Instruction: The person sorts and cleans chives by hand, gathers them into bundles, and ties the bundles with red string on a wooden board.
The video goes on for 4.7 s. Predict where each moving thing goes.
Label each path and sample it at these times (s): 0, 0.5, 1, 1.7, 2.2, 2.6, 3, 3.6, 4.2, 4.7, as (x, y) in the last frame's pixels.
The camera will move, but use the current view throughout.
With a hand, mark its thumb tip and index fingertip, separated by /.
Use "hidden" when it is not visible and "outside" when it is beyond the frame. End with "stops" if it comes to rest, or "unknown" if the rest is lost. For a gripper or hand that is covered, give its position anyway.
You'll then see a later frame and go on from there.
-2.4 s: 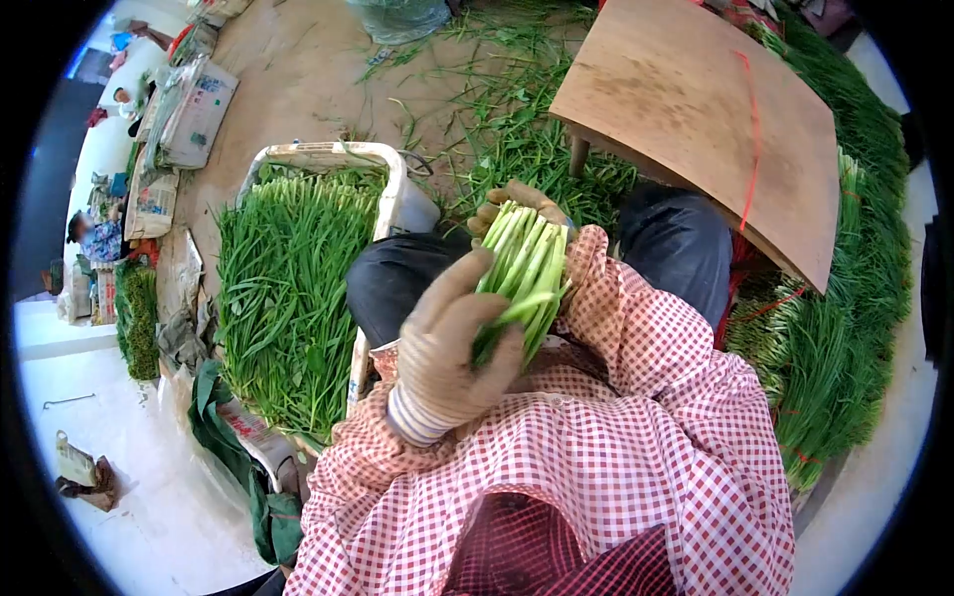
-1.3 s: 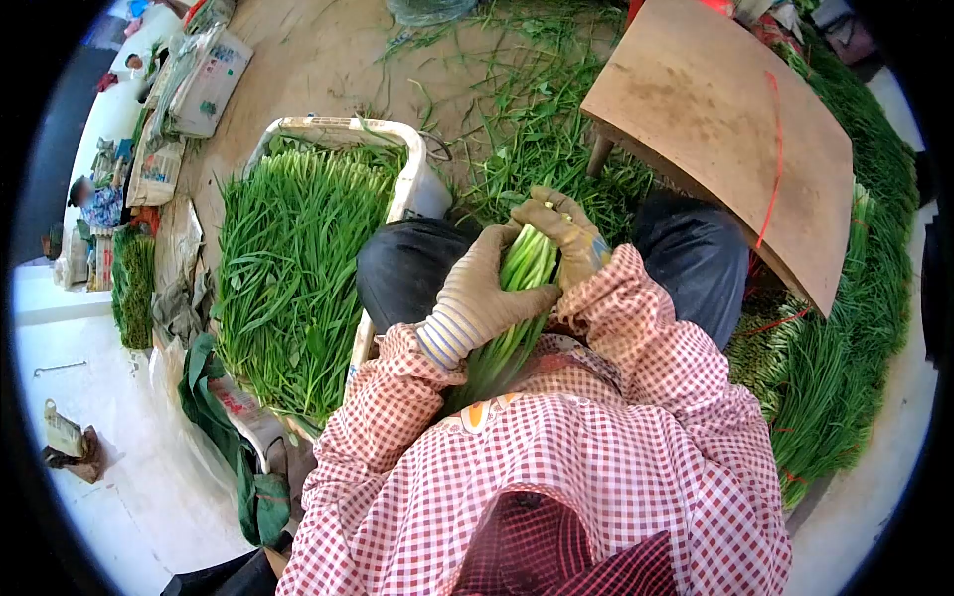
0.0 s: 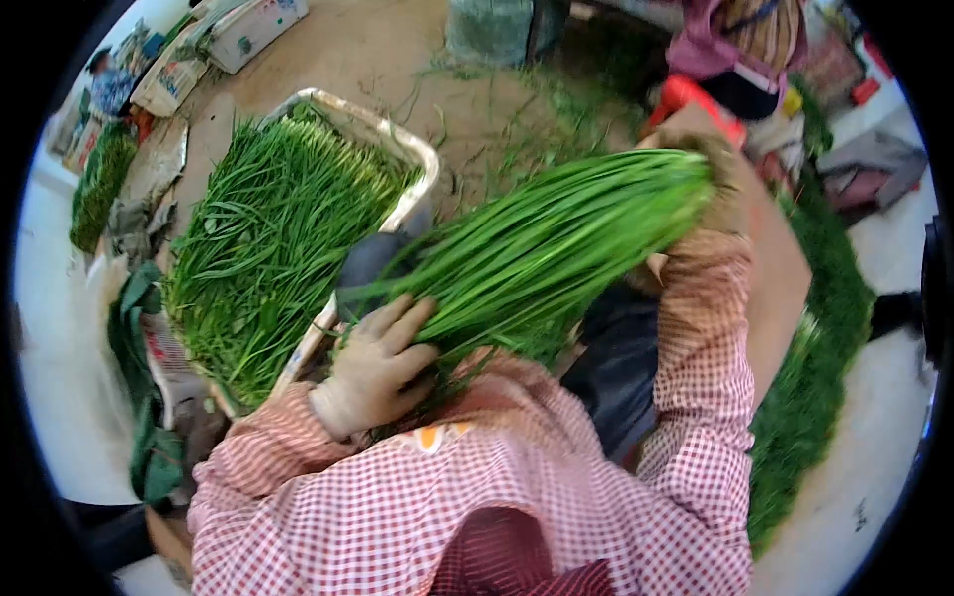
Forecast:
bunch of green chives: (552, 238) (594, 143) (520, 210) (634, 209) (629, 229) (642, 220) (622, 223) (592, 182) (573, 178) (570, 179)
few loose chive leaves: hidden hidden hidden hidden hidden hidden hidden hidden (662, 290) (713, 236)
left hand: (428, 382)/(431, 351) (413, 403)/(437, 374) (567, 248)/(629, 265) (631, 278)/(642, 284) (624, 310)/(630, 307) (633, 317)/(636, 303) (600, 341)/(608, 314) (577, 335)/(583, 294) (556, 330)/(559, 298) (545, 326)/(552, 306)
right hand: (705, 149)/(682, 146) (669, 53)/(679, 47) (619, 168)/(661, 150) (644, 297)/(646, 293) (619, 322)/(628, 310) (588, 308)/(600, 292) (567, 315)/(572, 296) (589, 279)/(602, 269) (621, 315)/(615, 307) (660, 215)/(658, 206)

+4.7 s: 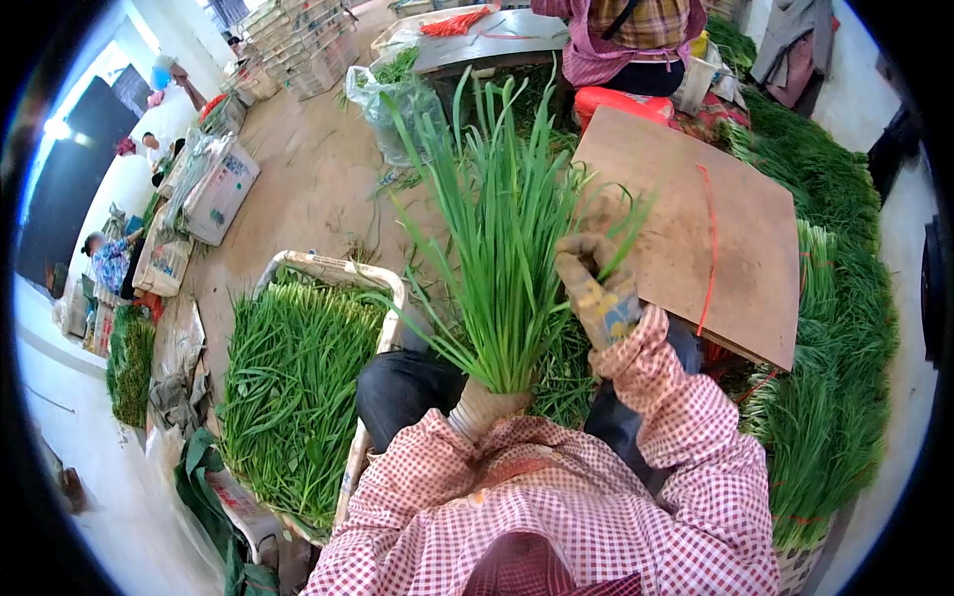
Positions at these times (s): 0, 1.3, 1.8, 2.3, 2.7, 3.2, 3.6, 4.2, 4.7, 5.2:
bunch of green chives: (499, 253) (502, 255) (475, 247) (429, 275) (391, 303) (383, 356) (403, 368) (410, 353) (417, 354) (417, 356)
few loose chive leaves: (623, 246) (637, 315) (520, 281) (447, 352) (425, 421) (543, 233) (430, 279) (458, 315) (491, 308) (444, 307)
left hand: (532, 387)/(532, 367) (525, 380)/(517, 352) (507, 366)/(495, 337) (460, 384)/(442, 349) (403, 405)/(411, 388) (389, 490)/(397, 451) (407, 498)/(421, 458) (417, 480)/(430, 437) (424, 479)/(436, 440) (427, 484)/(435, 438)
right hand: (561, 258)/(560, 249) (673, 275)/(671, 267) (529, 399)/(545, 302) (464, 406)/(468, 385) (457, 456)/(449, 453) (514, 293)/(499, 296) (457, 338)/(450, 320) (467, 374)/(462, 355) (470, 375)/(470, 341) (465, 371)/(463, 347)

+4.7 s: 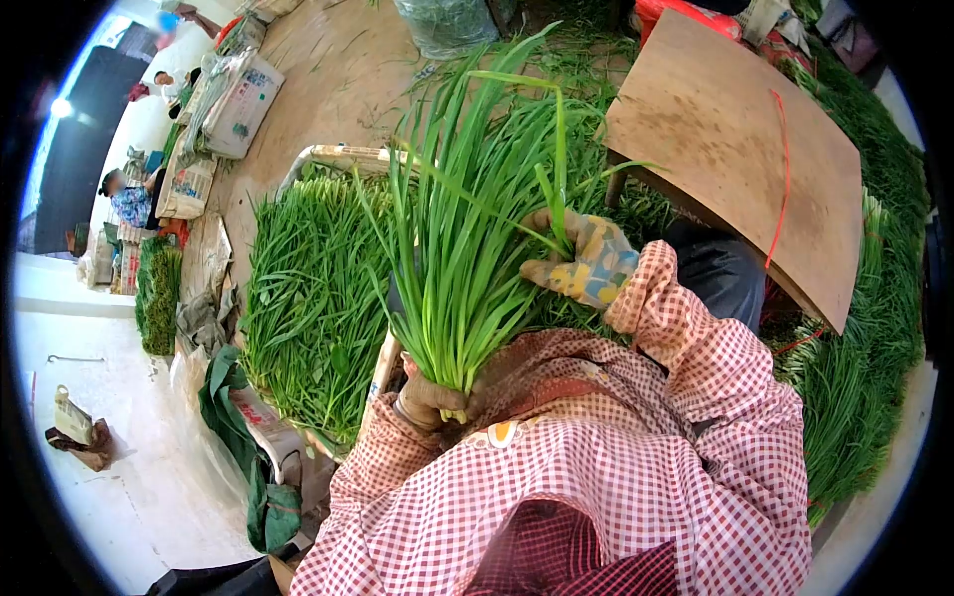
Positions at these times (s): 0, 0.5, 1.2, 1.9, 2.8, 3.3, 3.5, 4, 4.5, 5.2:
bunch of green chives: (462, 246) (462, 248) (403, 274) (411, 285) (407, 300) (410, 305) (413, 306) (411, 306) (408, 312) (346, 42)
few loose chive leaves: (558, 194) (499, 189) (427, 309) hidden hidden hidden hidden hidden hidden hidden
left hand: (463, 399)/(479, 351) (465, 404)/(477, 349) (414, 429)/(423, 389) (403, 436)/(411, 392) (392, 448)/(395, 410) (393, 438)/(397, 406) (396, 441)/(399, 407) (400, 446)/(404, 410) (397, 448)/(403, 417) (394, 108)/(409, 102)
right hand: (527, 273)/(528, 232) (522, 268)/(519, 240) (484, 295)/(480, 283) (601, 220)/(606, 196) (537, 188)/(534, 183) (473, 226)/(462, 209) (498, 194)/(495, 183) (495, 256)/(487, 213) (464, 292)/(467, 285) (605, 232)/(602, 229)

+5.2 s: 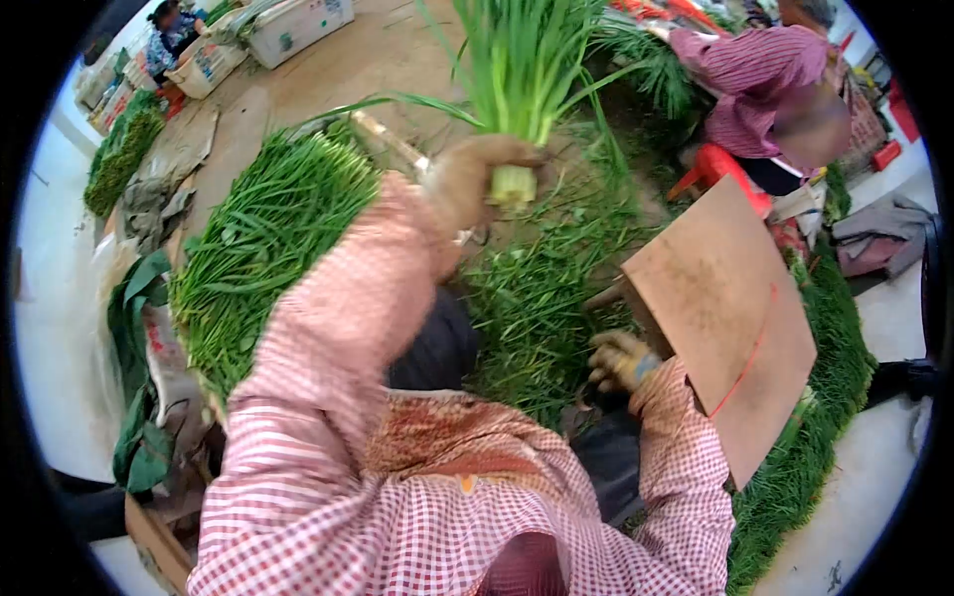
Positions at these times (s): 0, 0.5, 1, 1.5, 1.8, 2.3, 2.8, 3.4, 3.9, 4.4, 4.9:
bunch of green chives: (522, 60) (539, 286) (658, 239) (751, 304) (759, 318) (757, 313) (768, 312) (775, 327) (772, 337) (769, 334) (752, 313)
left hand: (522, 158)/(531, 158) (582, 373)/(583, 354) (689, 359)/(682, 313) (681, 268)/(671, 252) (705, 447)/(729, 426) (685, 446)/(716, 423) (755, 365)/(767, 339) (764, 302)/(763, 293) (745, 322)/(745, 315) (743, 314)/(740, 308) (720, 201)/(719, 193)
right hand: (602, 348)/(596, 342) (559, 328)/(592, 293) (683, 321)/(690, 259) (740, 400)/(754, 376) (739, 405)/(755, 382) (735, 415)/(771, 384) (736, 415)/(770, 384) (737, 418)/(766, 385) stops

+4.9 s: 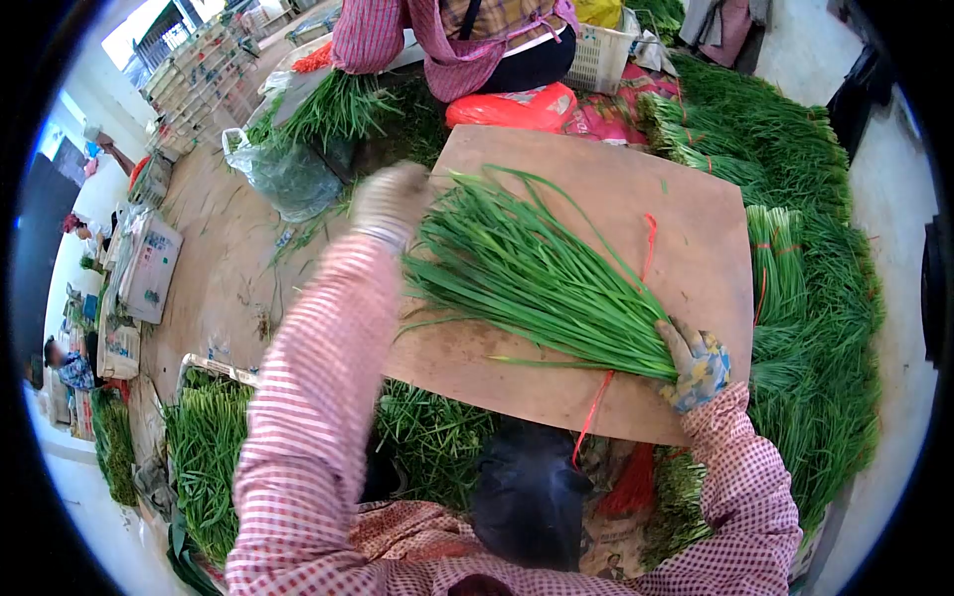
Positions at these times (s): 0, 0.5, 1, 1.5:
bunch of green chives: (540, 280) (527, 282) (341, 425) (341, 425)
left hand: (423, 187)/(417, 180) (335, 380)/(327, 372) (337, 584)/(323, 567) outside
right hand: (663, 388)/(662, 324) (654, 370)/(677, 306) (429, 345)/(411, 291) (263, 565)/(245, 559)

